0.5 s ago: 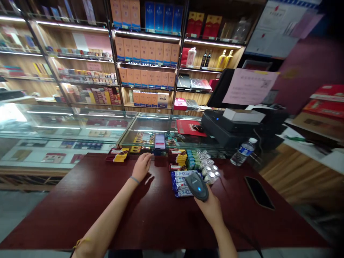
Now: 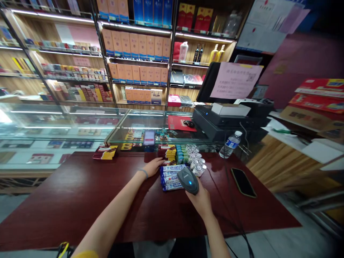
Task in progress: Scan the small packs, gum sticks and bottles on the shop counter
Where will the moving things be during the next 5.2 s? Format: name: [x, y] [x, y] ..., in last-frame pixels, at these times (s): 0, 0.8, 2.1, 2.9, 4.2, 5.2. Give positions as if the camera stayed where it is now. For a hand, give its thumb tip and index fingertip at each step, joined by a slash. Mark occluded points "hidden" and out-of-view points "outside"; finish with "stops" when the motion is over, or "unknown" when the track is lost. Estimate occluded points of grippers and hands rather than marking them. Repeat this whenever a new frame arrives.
dark grey barcode scanner: [188, 181] [184, 181] [169, 185] [173, 182] [191, 177] [175, 180]
small red and yellow pack: [163, 160] [153, 159] [127, 151] [108, 148] stops
small red and yellow pack: hidden hidden hidden hidden [168, 147] [139, 161]
left hand: [160, 166]/[166, 161] [145, 163]/[147, 161] [128, 159]/[127, 156] [99, 155]/[105, 150] [168, 154]/[174, 148] [136, 164]/[134, 162]
right hand: [188, 189]/[189, 178] [184, 188]/[186, 178] [168, 192]/[169, 180] [172, 188]/[174, 179] [189, 184]/[192, 174] [174, 188]/[176, 178]

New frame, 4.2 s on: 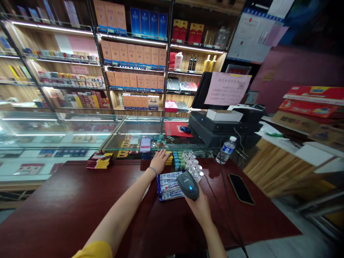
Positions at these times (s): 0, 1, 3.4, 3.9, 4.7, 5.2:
dark grey barcode scanner: [188, 186] [172, 189] [166, 189] [175, 189] [188, 188] [186, 189]
small red and yellow pack: [164, 154] [136, 170] [104, 155] [102, 155] stops
left hand: [165, 161]/[171, 155] [131, 172]/[129, 171] [104, 162]/[109, 156] [110, 161]/[112, 156] [165, 164]/[170, 157] [155, 161]/[158, 157]
right hand: [186, 193]/[189, 181] [171, 197]/[173, 187] [165, 196]/[167, 186] unknown

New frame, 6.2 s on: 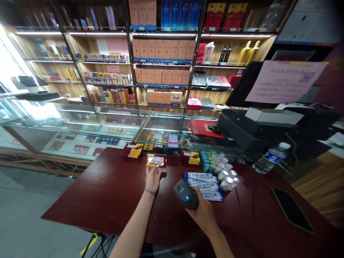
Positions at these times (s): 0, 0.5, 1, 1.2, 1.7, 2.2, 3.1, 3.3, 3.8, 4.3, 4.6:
dark grey barcode scanner: [186, 194] [187, 194] [191, 192] [192, 191] [194, 190] [195, 189] [220, 191] [222, 191] [221, 193] [210, 191] [192, 189]
small red and yellow pack: [156, 161] [156, 160] [138, 152] [126, 148] [135, 146] stops
small red and yellow pack: hidden hidden hidden hidden hidden hidden [195, 155] [194, 154] [192, 155] [166, 159] [157, 162]
left hand: [156, 165]/[152, 164] [156, 165]/[152, 164] [135, 156]/[131, 154] [124, 151]/[121, 148] [136, 152]/[136, 148] [135, 152]/[137, 146] [191, 164]/[192, 159] [195, 162]/[198, 156] [193, 162]/[199, 160] [164, 162]/[162, 159] [154, 166]/[151, 165]
right hand: [189, 204]/[189, 188] [190, 204]/[189, 188] [191, 199]/[192, 186] [191, 199]/[193, 186] [193, 198]/[195, 185] [194, 197]/[196, 185] [220, 199]/[223, 186] [221, 199]/[223, 187] [220, 201]/[222, 190] [208, 198]/[212, 188] [192, 198]/[195, 185]

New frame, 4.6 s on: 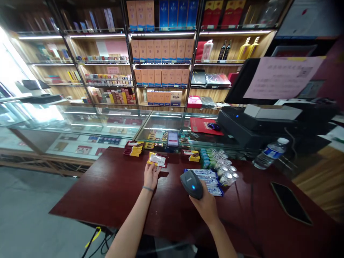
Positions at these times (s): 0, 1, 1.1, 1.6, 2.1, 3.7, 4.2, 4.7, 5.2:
dark grey barcode scanner: [192, 184] [184, 188] [186, 189] [192, 186] [192, 184] hidden [218, 187] [197, 185] [182, 189]
small red and yellow pack: [157, 160] [156, 159] [155, 159] [136, 144] stops
small red and yellow pack: [191, 153] [191, 153] [191, 153] [191, 153] [191, 153] [192, 152] [191, 156] [157, 159] [154, 158]
left hand: [155, 164]/[152, 163] [154, 164]/[151, 163] [153, 162]/[150, 161] [137, 147]/[139, 143] [137, 151]/[141, 145] [193, 159]/[198, 158] [185, 159]/[189, 158] [155, 161]/[153, 160] [152, 162]/[150, 161]
right hand: [192, 192]/[195, 181] [187, 197]/[187, 184] [187, 196]/[188, 184] [190, 192]/[192, 181] [191, 190]/[193, 180] unknown

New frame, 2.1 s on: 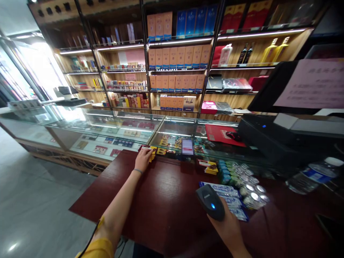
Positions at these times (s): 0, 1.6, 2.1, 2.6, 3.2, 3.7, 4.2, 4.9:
dark grey barcode scanner: [210, 202] hidden [243, 211] [217, 204] [198, 205] [200, 205] [210, 202] [213, 202]
small red and yellow pack: [207, 164] [209, 163] [208, 169] [170, 167] [167, 166] [167, 166] [147, 145] [149, 148]
left hand: [151, 157]/[155, 151] [210, 172]/[215, 170] [201, 171]/[206, 171] [169, 170]/[166, 169] [166, 170]/[164, 169] [165, 170]/[163, 170] [145, 151]/[145, 147] [148, 155]/[153, 149]

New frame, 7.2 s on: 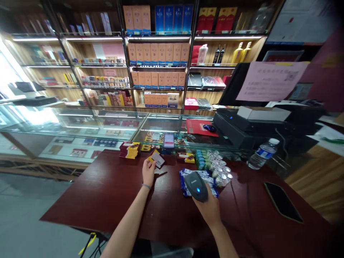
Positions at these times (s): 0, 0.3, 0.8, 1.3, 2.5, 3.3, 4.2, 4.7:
dark grey barcode scanner: [196, 186] [181, 186] [176, 190] [180, 188] [185, 185] [200, 184] [214, 188] [207, 187]
small red and yellow pack: [156, 158] [150, 159] [149, 159] [148, 157] [131, 145] stops
small red and yellow pack: [186, 156] [186, 156] [186, 156] [186, 156] [186, 156] [186, 156] [186, 155] [178, 160]
left hand: [156, 162]/[154, 160] [149, 162]/[147, 162] [148, 162]/[146, 162] [145, 159]/[145, 158] [128, 151]/[134, 146] [155, 155]/[158, 149] [187, 160]/[190, 159] [172, 162]/[175, 159]
right hand: [194, 193]/[198, 183] [182, 194]/[184, 183] [178, 198]/[178, 188] [180, 195]/[182, 183] [184, 191]/[186, 180] [199, 190]/[201, 181] [213, 194]/[215, 184] [204, 192]/[208, 185]

